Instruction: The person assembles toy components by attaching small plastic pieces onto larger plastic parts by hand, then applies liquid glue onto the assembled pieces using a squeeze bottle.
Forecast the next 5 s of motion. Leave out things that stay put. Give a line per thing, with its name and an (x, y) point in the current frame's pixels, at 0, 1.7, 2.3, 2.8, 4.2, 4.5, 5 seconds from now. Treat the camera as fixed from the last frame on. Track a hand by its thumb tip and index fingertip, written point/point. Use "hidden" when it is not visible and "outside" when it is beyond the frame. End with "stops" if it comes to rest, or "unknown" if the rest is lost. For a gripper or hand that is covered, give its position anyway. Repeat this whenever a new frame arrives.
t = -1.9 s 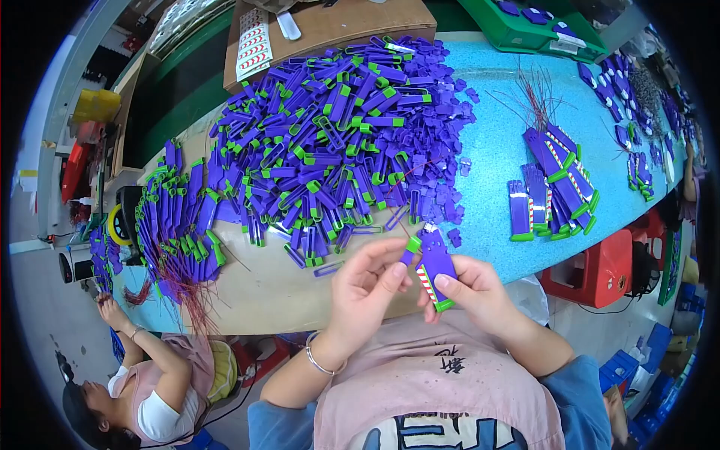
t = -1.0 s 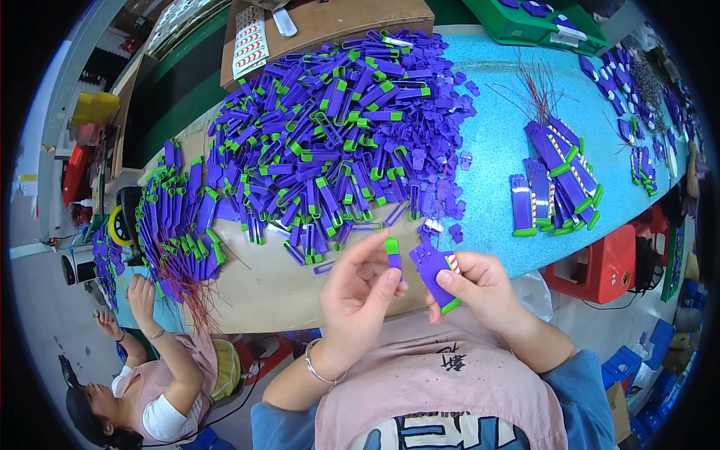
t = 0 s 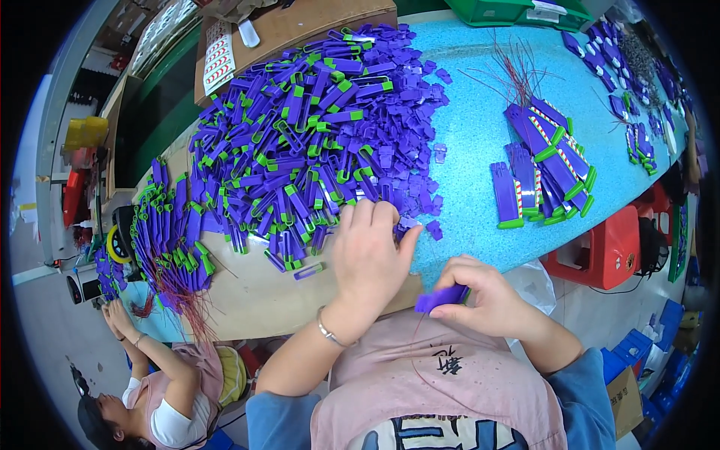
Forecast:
purple striped toy wing with wire: (442, 298) (363, 269) stops
purple striped toy wing with wire: (505, 195) (493, 193) (436, 263) (434, 294) (442, 291) (369, 292) (369, 292)
purple striped toy wing with wire: (524, 180) (524, 180) (524, 180) (524, 180) (524, 180) (526, 175) (440, 266)
purple clip with green tip: hidden (374, 212) (405, 247) (424, 296) hidden hidden hidden
left hand: (413, 230)/(396, 228) (371, 227)/(362, 215) (405, 267)/(398, 222) (442, 295)/(425, 292) (416, 284)/(411, 279) (336, 268)/(335, 261) (377, 252)/(370, 236)
right hand: (434, 311)/(432, 283) (491, 225)/(498, 188) (440, 260)/(424, 275) (422, 311)/(412, 238) (427, 299)/(436, 290) (527, 195)/(537, 152) (449, 261)/(437, 268)

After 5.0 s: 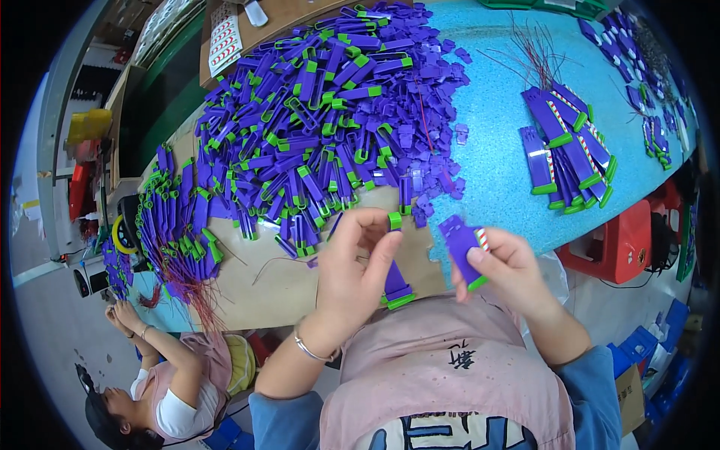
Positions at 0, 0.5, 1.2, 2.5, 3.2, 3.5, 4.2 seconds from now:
purple striped toy wing with wire: (465, 252) (459, 271) (461, 296) (384, 281) hidden hidden hidden
purple striped toy wing with wire: (539, 161) (539, 161) (539, 161) (536, 150) (473, 238) (461, 251) (462, 262)
purple clip with green tip: (393, 224) (427, 268) hidden hidden hidden hidden hidden
left hand: (397, 237)/(389, 219) (433, 279)/(435, 258) (407, 226)/(419, 215) (371, 244)/(370, 239) (419, 254)/(419, 234) (421, 249)/(410, 209) (403, 223)/(409, 261)
right hand: (472, 247)/(458, 255) (443, 281)/(433, 267) (452, 303)/(452, 284) (512, 198)/(524, 171) (474, 249)/(465, 244) (466, 250)/(450, 263) (458, 280)/(444, 245)

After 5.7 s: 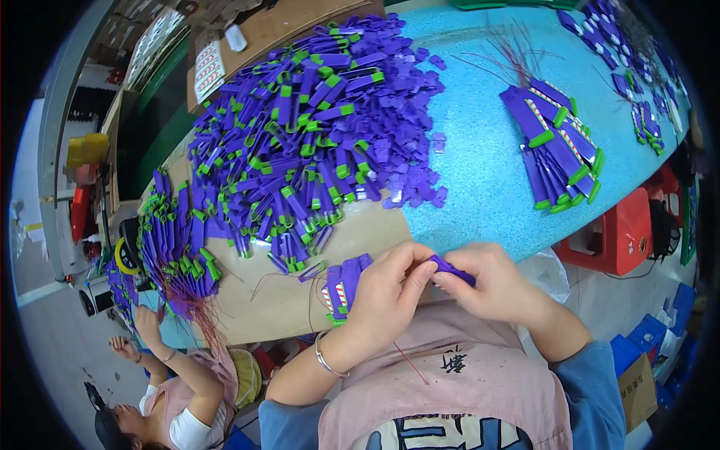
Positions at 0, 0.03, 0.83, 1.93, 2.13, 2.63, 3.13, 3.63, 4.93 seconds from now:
purple striped toy wing with wire: (452, 271) (447, 278) (412, 276) (412, 276) (412, 276) (412, 276) hidden hidden hidden
purple striped toy wing with wire: (526, 116) (526, 116) (514, 105) (427, 282) (447, 258) (456, 265) (449, 266) (432, 280) (401, 261)
purple clip with green tip: hidden hidden (360, 237) (422, 287) hidden hidden hidden hidden hidden
small purple plastic cap: hidden hidden hidden hidden hidden (404, 212) (434, 256) hidden hidden
left hand: (430, 265)/(427, 260) (429, 263)/(426, 258) (361, 244)/(353, 232) (440, 279)/(425, 274) (341, 234)/(368, 270) (394, 219)/(392, 212) (439, 265)/(426, 259) (405, 259)/(405, 255) (441, 303)/(454, 289)
right hand: (438, 286)/(450, 278) (438, 286)/(450, 276) (512, 121)/(517, 87) (423, 301)/(406, 223) (446, 277)/(430, 238) (439, 280)/(442, 278) (439, 277)/(445, 271) (478, 257)/(472, 234) (542, 154)/(547, 156)

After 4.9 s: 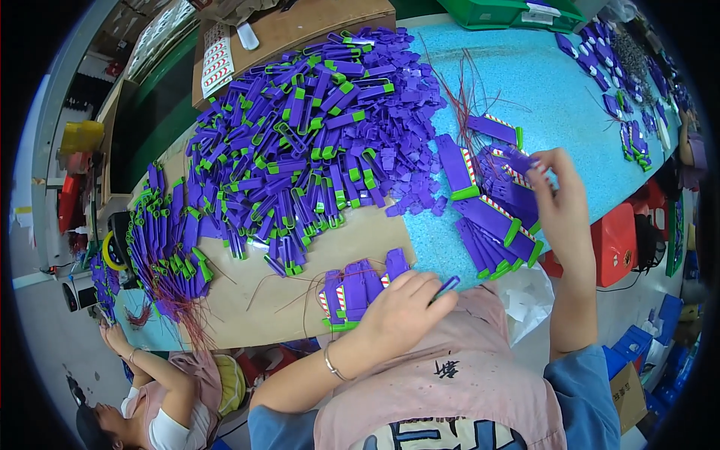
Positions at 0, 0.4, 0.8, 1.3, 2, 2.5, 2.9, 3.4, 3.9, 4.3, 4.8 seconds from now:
purple striped toy wing with wire: (522, 164) (448, 274) (435, 278) (435, 276) (436, 285) (418, 289) (433, 313) (439, 280) (443, 286) (404, 281) hidden
purple striped toy wing with wire: (487, 218) (487, 218) (487, 218) (487, 218) (487, 218) (487, 218) (487, 218) (487, 218) (487, 218) (480, 210) (453, 252)
purple clip with green tip: (446, 288) (378, 265) (407, 271) (381, 250) (419, 278) hidden hidden hidden hidden hidden hidden
left hand: (434, 310)/(447, 295) (379, 285)/(366, 253) (403, 285)/(409, 238) (368, 262)/(368, 241) (418, 294)/(426, 252) (379, 257)/(388, 281) (381, 216)/(388, 203) (422, 280)/(413, 272) (425, 279)/(422, 273) (368, 209)/(377, 194) (431, 288)/(423, 280)
right hand: (533, 168)/(538, 170) (455, 268)/(441, 282) (441, 272)/(429, 288) (442, 271)/(429, 286) (437, 286)/(438, 301) (429, 309)/(409, 260) (431, 315)/(429, 300) (432, 287)/(430, 287) (431, 294)/(440, 292) (494, 226)/(496, 189) (465, 251)/(447, 237)

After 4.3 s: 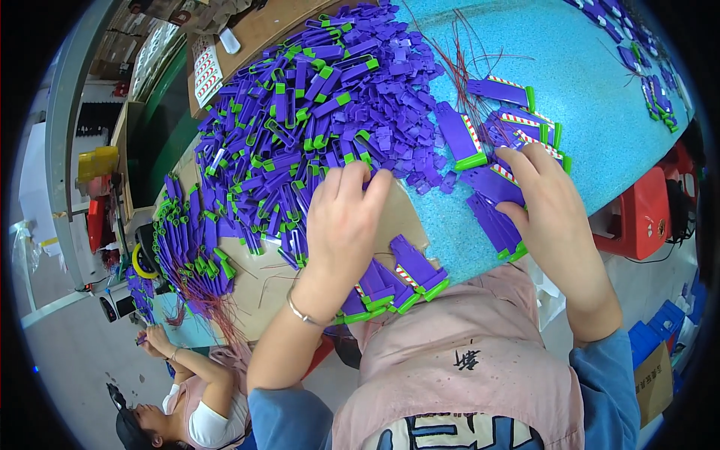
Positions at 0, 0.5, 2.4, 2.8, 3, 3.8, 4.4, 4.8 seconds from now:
purple striped toy wing with wire: (493, 184) (459, 235) (462, 262) (464, 271) (441, 281) (415, 263) stops
purple striped toy wing with wire: hidden hidden (520, 214) (520, 214) (520, 214) (506, 205) (520, 203) (481, 257)
left hand: (374, 193)/(380, 177) (440, 275)/(429, 267) (440, 265)/(427, 257) (442, 262)/(437, 257) (424, 260)/(421, 257) unknown
right hand: (511, 201)/(508, 160) (472, 234)/(454, 219) (445, 273)/(444, 274) (446, 278)/(454, 278) (442, 290)/(445, 271) (513, 247)/(521, 178) (530, 228)/(525, 187) (488, 265)/(472, 246)

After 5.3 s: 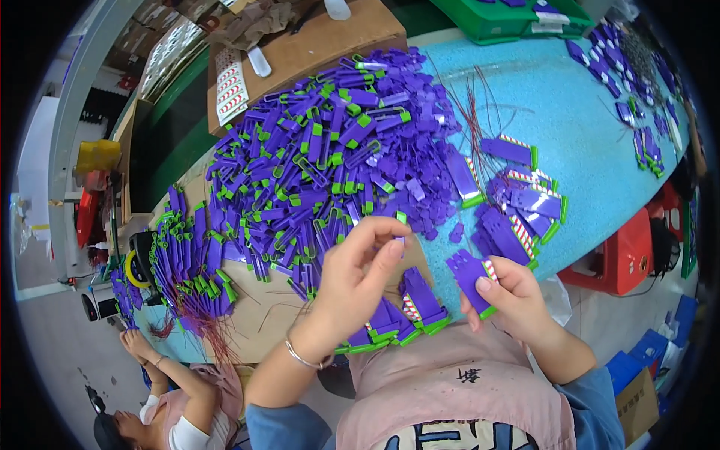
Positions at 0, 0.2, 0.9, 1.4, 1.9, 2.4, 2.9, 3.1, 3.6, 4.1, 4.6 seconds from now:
purple striped toy wing with wire: (474, 282) (448, 293) (448, 311) (460, 339) (447, 315) (455, 321) (426, 297) (426, 297) hidden hidden hidden
purple striped toy wing with wire: (509, 236) (509, 236) (509, 236) (509, 236) (509, 236) (509, 236) (504, 239) (487, 262) (458, 295) (445, 311) (451, 325)
purple clip with green tip: (398, 242) (415, 276) hidden hidden hidden hidden hidden hidden hidden hidden hidden
purple clip with green tip: hidden hidden hidden hidden (381, 244) (381, 244) (391, 253) (395, 256) (432, 283) (439, 308) hidden
small purple plastic cap: hidden hidden hidden (447, 236) (435, 309) (442, 310) hidden hidden hidden hidden hidden
left hand: (399, 245)/(398, 223) (412, 294)/(401, 250) (409, 283)/(414, 316) (443, 246)/(446, 230) (430, 317)/(435, 301) (440, 319)/(434, 311) (362, 257)/(379, 237) (383, 264)/(393, 245) (423, 291)/(420, 252) (445, 311)/(437, 302) (415, 244)/(430, 231)
right hand: (478, 279)/(466, 289) (456, 287)/(438, 300) (456, 318)/(440, 287) (455, 346)/(450, 325) (438, 329)/(438, 319) (441, 331)/(450, 326) (515, 257)/(512, 221) (489, 278)/(484, 261) (462, 286)/(444, 300) (435, 326)/(434, 266) (450, 331)/(443, 313)

